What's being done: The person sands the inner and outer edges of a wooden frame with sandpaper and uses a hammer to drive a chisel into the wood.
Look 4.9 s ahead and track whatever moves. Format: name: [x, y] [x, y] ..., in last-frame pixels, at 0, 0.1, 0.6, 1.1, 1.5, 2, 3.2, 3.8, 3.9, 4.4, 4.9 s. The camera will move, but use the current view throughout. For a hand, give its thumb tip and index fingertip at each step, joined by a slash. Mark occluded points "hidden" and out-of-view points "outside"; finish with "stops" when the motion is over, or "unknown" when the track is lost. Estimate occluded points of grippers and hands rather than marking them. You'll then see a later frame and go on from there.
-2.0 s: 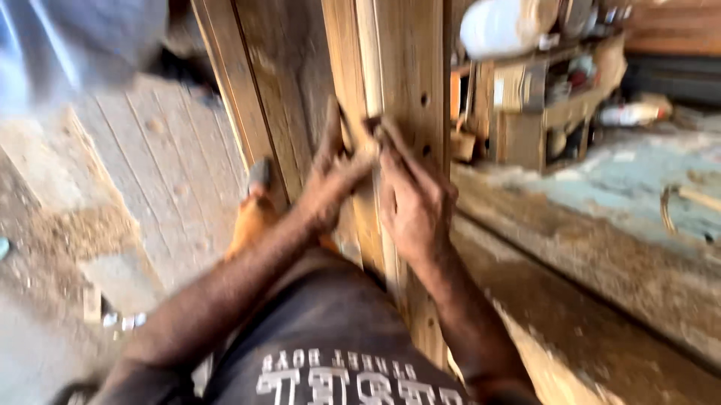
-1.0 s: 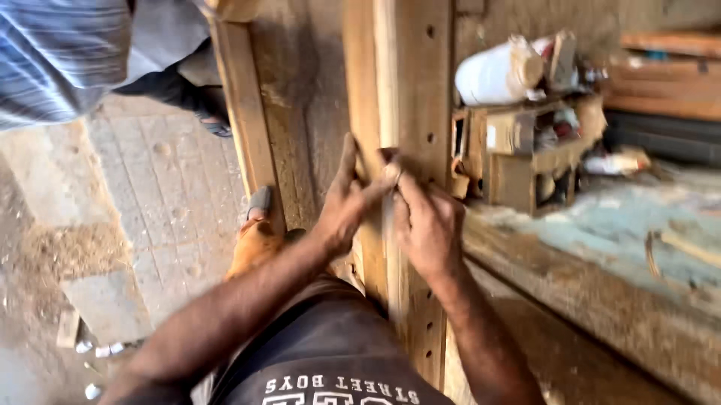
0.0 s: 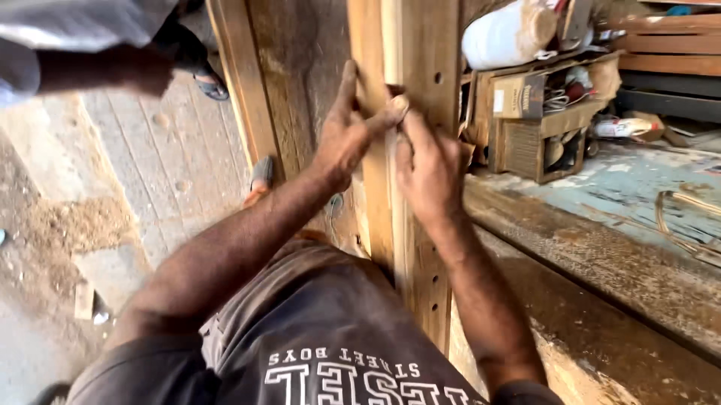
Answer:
folded reddish-brown sandpaper: [395, 93] [396, 131] [399, 113] [403, 161] [393, 147] [397, 139] [391, 130] [390, 34] [390, 59] outside [392, 2]
left hand: [399, 131]/[348, 82] [402, 142]/[351, 86] [402, 155]/[354, 98] [405, 178]/[354, 116] [400, 178]/[356, 125] [404, 174]/[356, 120] [399, 162]/[349, 110] [395, 66]/[369, 45] [398, 57]/[383, 41] [396, 14]/outside outside
right hand: [407, 137]/[401, 115] [408, 152]/[404, 121] [410, 159]/[405, 133] [412, 189]/[406, 158] [408, 186]/[406, 157] [410, 186]/[404, 159] [407, 172]/[402, 140] [397, 83]/[392, 49] [397, 92]/[392, 43] [396, 25]/outside [398, 29]/outside

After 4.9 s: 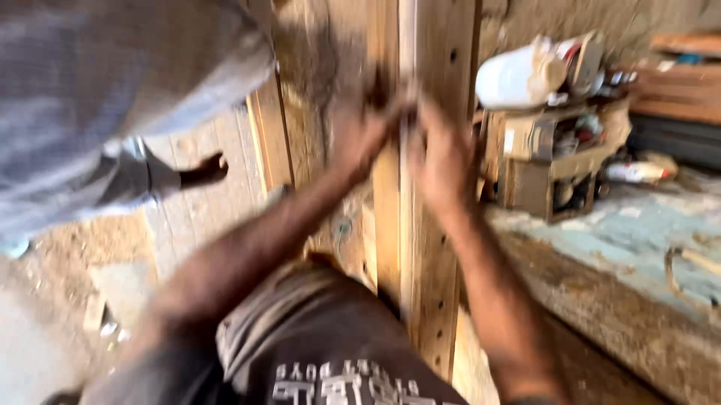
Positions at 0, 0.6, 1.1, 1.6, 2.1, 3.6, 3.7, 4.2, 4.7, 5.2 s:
folded reddish-brown sandpaper: [408, 99] [405, 85] [401, 108] [400, 77] [404, 141] [397, 69] [397, 174] [469, 312] [464, 294] [464, 289]
left hand: [412, 95]/[392, 87] [407, 82]/[390, 74] [409, 110]/[377, 85] [407, 111]/[369, 77] [409, 139]/[370, 94] [404, 98]/[365, 59] [407, 170]/[378, 109] [380, 181]/[416, 165] [376, 77]/[365, 95] [390, 105]/[379, 115]
right hand: [413, 121]/[406, 96] [414, 112]/[406, 81] [412, 131]/[407, 91] [410, 127]/[404, 97] [410, 130]/[405, 99] [408, 117]/[403, 92] [409, 187]/[409, 153] [457, 322]/[471, 305] [463, 300]/[476, 290] [460, 297]/[471, 283]

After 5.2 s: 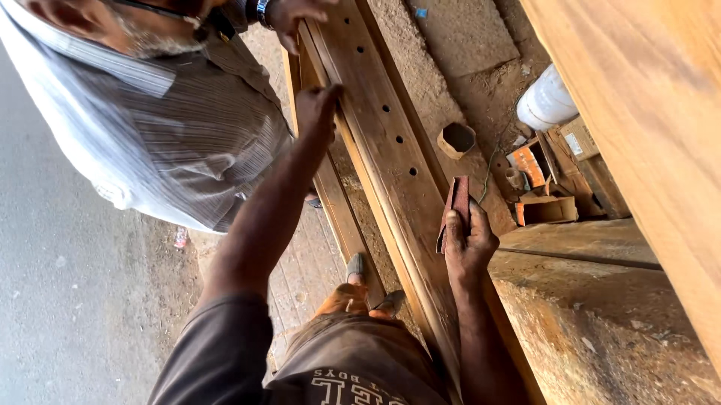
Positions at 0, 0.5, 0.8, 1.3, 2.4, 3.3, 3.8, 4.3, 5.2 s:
folded reddish-brown sandpaper: [456, 206] [457, 206] [380, 215] [329, 159] [354, 252] [416, 236] [347, 213] [363, 181] [356, 133]
left hand: [339, 91]/[336, 101] [369, 236]/[362, 219] [379, 232]/[382, 213] [329, 144]/[336, 151] [359, 237]/[357, 234] [386, 228]/[385, 199] [342, 178]/[340, 179] [356, 143]/[347, 147] [344, 98]/[336, 106]
right hand: [453, 213]/[464, 199] [453, 210]/[464, 196] [391, 240]/[396, 213] [461, 223]/[474, 209] [461, 222]/[471, 206] [409, 245]/[421, 228] [432, 192]/[445, 180] [431, 189]/[442, 180] [426, 187]/[438, 176]

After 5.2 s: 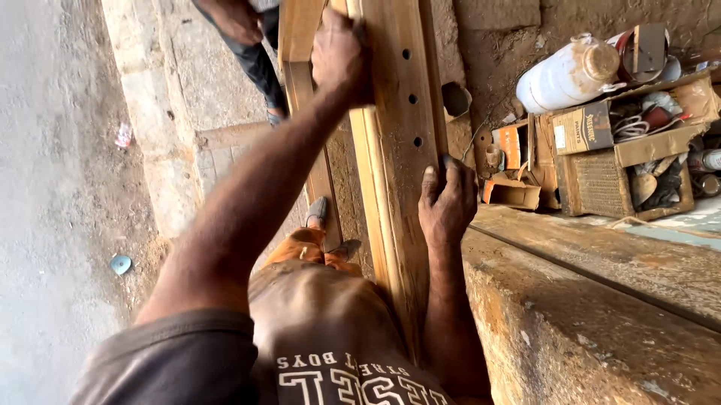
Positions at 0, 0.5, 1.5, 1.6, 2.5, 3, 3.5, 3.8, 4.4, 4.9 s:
folded reddish-brown sandpaper: [363, 74] [362, 42] [355, 71] [353, 59] [359, 52] [365, 107] [348, 107] [353, 33] [349, 16] outside
left hand: [360, 24]/[347, 31] [362, 12]/[344, 8] [356, 14]/[342, 14] [360, 21]/[345, 15] [361, 39]/[344, 34] [363, 74]/[358, 83] [342, 68]/[343, 84] [328, 17]/[322, 19] [340, 13]/outside outside
right hand: [431, 167]/[446, 156] [432, 170]/[447, 159] [430, 169]/[447, 157] [430, 172]/[448, 158] [429, 166]/[447, 153] [433, 169]/[451, 157] [332, 128]/[351, 66] [361, 72]/[359, 16] [360, 66]/[350, 9] [356, 41]/outside

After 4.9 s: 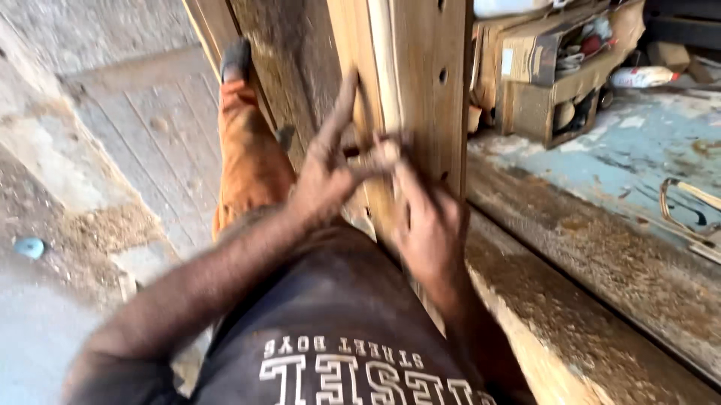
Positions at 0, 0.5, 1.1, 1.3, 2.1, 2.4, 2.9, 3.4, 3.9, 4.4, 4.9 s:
folded reddish-brown sandpaper: [391, 141] [390, 132] [390, 158] [388, 134] [391, 145] [389, 152] [391, 141] [392, 148] [393, 135] [385, 132] [383, 105]
left hand: [388, 167]/[350, 89] [389, 174]/[352, 90] [388, 166]/[350, 92] [386, 170]/[350, 92] [390, 176]/[353, 99] [390, 181]/[352, 102] [390, 181]/[352, 106] [388, 170]/[350, 91] [382, 143]/[348, 65] [381, 134]/[344, 51] [382, 116]/[344, 29]
right hand: [405, 203]/[401, 161] [406, 194]/[397, 151] [409, 203]/[401, 158] [405, 199]/[398, 154] [410, 210]/[399, 161] [409, 212]/[395, 165] [406, 201]/[397, 160] [393, 197]/[395, 149] [404, 170]/[396, 125] [403, 173]/[392, 119] [406, 168]/[389, 107]

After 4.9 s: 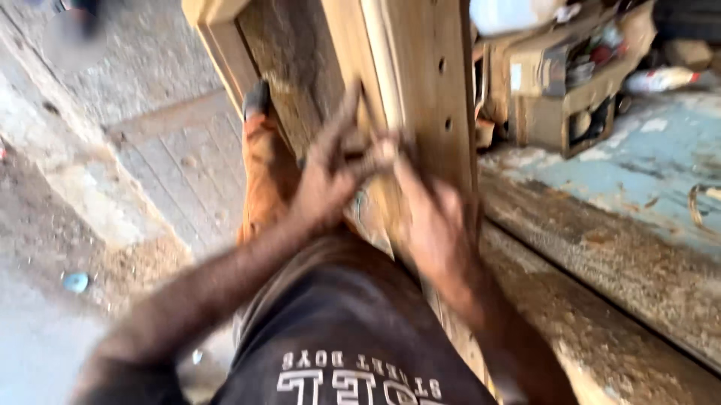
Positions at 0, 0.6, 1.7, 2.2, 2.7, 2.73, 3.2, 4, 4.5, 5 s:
folded reddish-brown sandpaper: [393, 141] [395, 148] [402, 178] [403, 174] [413, 198] [411, 185] [416, 221] [412, 204] [400, 140] [387, 91]
left hand: [393, 152]/[354, 75] [393, 145]/[357, 65] [402, 187]/[366, 109] [404, 205]/[373, 129] [410, 214]/[379, 142] [408, 210]/[375, 137] [414, 224]/[384, 153] [413, 212]/[374, 134] [400, 158]/[360, 80] [387, 92]/[344, 11]
right hand: [418, 195]/[399, 143] [416, 187]/[402, 135] [421, 222]/[409, 178] [418, 232]/[410, 189] [427, 239]/[418, 202] [424, 241]/[414, 204] [429, 245]/[422, 211] [426, 238]/[417, 207] [420, 179]/[409, 135] [408, 137]/[400, 89]

